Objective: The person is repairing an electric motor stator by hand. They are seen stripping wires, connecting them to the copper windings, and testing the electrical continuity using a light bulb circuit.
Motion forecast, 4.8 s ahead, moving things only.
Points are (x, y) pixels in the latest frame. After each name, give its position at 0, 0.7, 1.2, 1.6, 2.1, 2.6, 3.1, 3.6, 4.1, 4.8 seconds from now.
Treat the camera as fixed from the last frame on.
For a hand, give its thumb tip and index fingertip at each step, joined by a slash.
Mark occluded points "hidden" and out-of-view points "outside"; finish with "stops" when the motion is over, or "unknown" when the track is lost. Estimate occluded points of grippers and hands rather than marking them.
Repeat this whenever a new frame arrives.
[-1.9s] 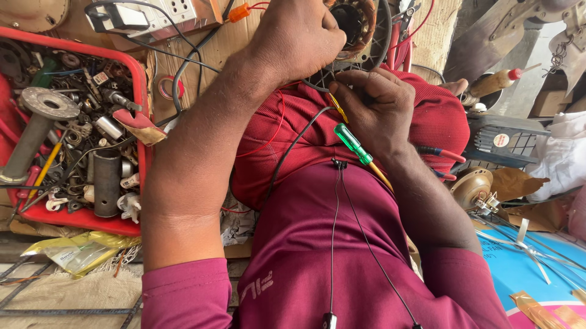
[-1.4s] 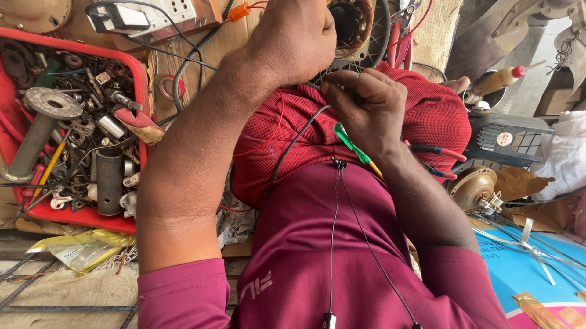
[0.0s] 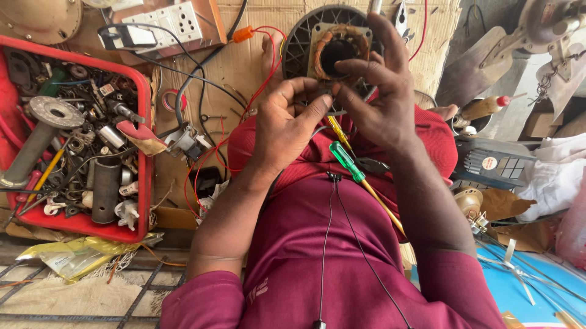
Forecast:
left hand: (326, 99)/(320, 88) (322, 86)/(325, 84) (323, 84)/(325, 84) (321, 84)/(322, 84) (318, 82)/(319, 84) (322, 91)/(324, 93) (324, 90)/(328, 89) (275, 89)/(285, 94) (251, 120)/(261, 141) outside
right hand: (333, 86)/(337, 65) (339, 92)/(339, 77) (331, 95)/(335, 79) (330, 93)/(333, 78) (327, 91)/(330, 77) (337, 100)/(346, 80) (399, 88)/(409, 73) (446, 80)/(453, 76) (440, 74)/(444, 69) (431, 80)/(433, 75)

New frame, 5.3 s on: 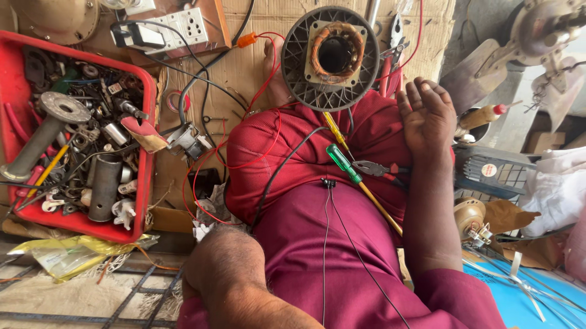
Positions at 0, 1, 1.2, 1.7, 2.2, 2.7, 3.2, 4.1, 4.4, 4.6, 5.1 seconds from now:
motor stator with copper windings: (335, 54) (344, 51) (344, 52) (345, 52) (346, 51) stops
left hand: outside (333, 88)/(342, 74) (334, 83)/(346, 71) (337, 83)/(341, 76) (338, 80)/(340, 71) (340, 72)/(339, 67) (345, 75)/(346, 66) (344, 70)/(345, 66) (343, 70)/(344, 66) (342, 66)/(342, 63) (343, 62)/(342, 58)
right hand: (426, 82)/(429, 78) (351, 96)/(353, 73) (352, 95)/(354, 74) (349, 85)/(354, 75) (355, 81)/(354, 73) (354, 81)/(360, 63) (358, 78)/(358, 70) (359, 81)/(364, 59) (358, 74)/(358, 66) (365, 76)/(364, 59) (347, 73)/(347, 62)

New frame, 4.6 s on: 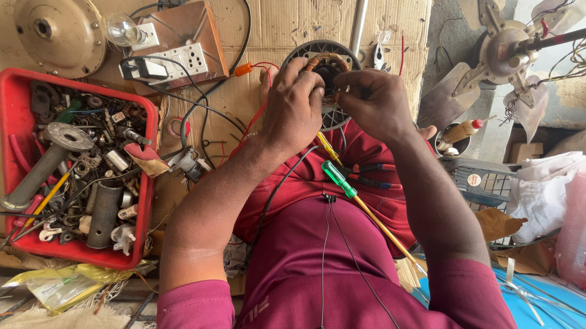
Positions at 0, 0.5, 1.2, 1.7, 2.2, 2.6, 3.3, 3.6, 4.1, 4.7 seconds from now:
left hand: (320, 90)/(319, 87) (320, 86)/(319, 83) (315, 85)/(315, 81) (319, 83)/(318, 78) (324, 84)/(319, 77) (309, 52)/(309, 50) (276, 100)/(270, 95) (300, 98)/(291, 100) (302, 99)/(293, 95) (303, 98)/(294, 96)
right hand: (341, 98)/(340, 83) (324, 96)/(324, 86) (327, 100)/(327, 96) (331, 97)/(329, 91) (334, 98)/(332, 92) (333, 98)/(331, 93) (363, 125)/(361, 125) (321, 137)/(310, 129) (320, 115)/(305, 116) (318, 113)/(310, 118)

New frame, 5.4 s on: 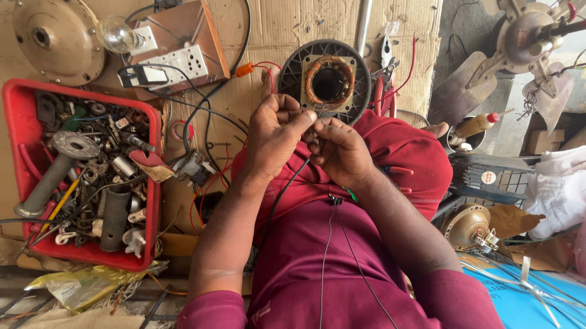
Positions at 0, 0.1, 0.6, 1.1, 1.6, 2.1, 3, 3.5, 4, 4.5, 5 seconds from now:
left hand: (309, 112)/(298, 109) (308, 112)/(298, 109) (305, 115)/(295, 110) (307, 116)/(297, 111) (310, 113)/(299, 102) (308, 112)/(299, 103) (309, 121)/(297, 109) (305, 115)/(293, 105) (305, 114)/(294, 103) (307, 117)/(294, 106) (288, 106)/(283, 102)
right hand: (322, 124)/(317, 129) (325, 121)/(318, 122) (326, 117)/(317, 118) (320, 129)/(315, 133) (323, 128)/(319, 132) (320, 129)/(318, 132) (366, 123)/(368, 117) (324, 123)/(328, 111) (311, 131)/(316, 120) (320, 120)/(315, 109) (328, 114)/(332, 98)

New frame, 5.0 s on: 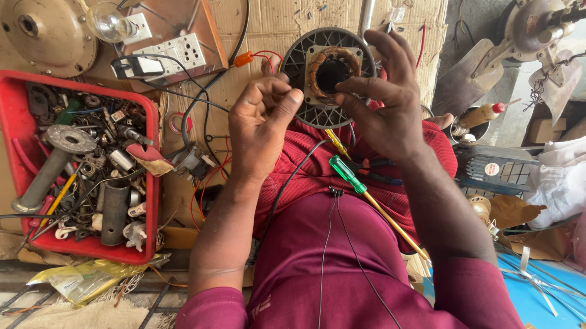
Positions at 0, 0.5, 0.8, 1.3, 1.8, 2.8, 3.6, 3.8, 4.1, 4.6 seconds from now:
motor stator with copper windings: (332, 74) (332, 74) (332, 74) (331, 71) (330, 70) (328, 69) (328, 62) stops
left hand: (295, 95)/(289, 91) (331, 93)/(331, 80) (333, 92)/(329, 85) (320, 86)/(320, 77) (318, 85)/(319, 78) (316, 85)/(317, 77) (314, 78)/(314, 70) stops
right hand: (335, 103)/(340, 87) (335, 93)/(336, 78) (332, 93)/(334, 78) (373, 87)/(374, 73) (377, 98)/(382, 87) (365, 106)/(373, 98) (308, 125)/(325, 114) (303, 122)/(320, 112) stops

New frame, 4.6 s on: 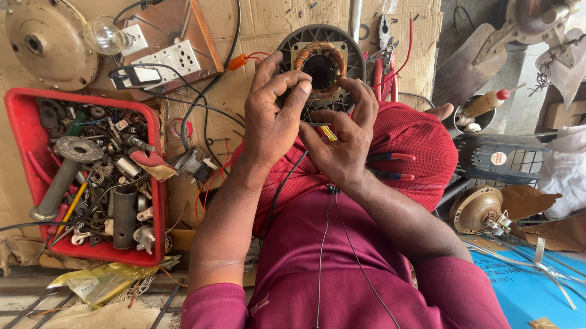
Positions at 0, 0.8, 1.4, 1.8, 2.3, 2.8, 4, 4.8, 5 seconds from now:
left hand: (307, 86)/(308, 78) (307, 87)/(306, 79) (310, 83)/(311, 75) (312, 80)/(313, 73) (314, 84)/(315, 80) (312, 88)/(310, 83) (316, 98)/(316, 90) stops
right hand: (297, 124)/(314, 116) (300, 121)/(312, 115) (331, 102)/(338, 90) (319, 100)/(323, 84) (323, 101)/(326, 91) (324, 100)/(325, 91) (323, 97)/(322, 89) (339, 86)/(337, 72) (343, 91)/(342, 78)

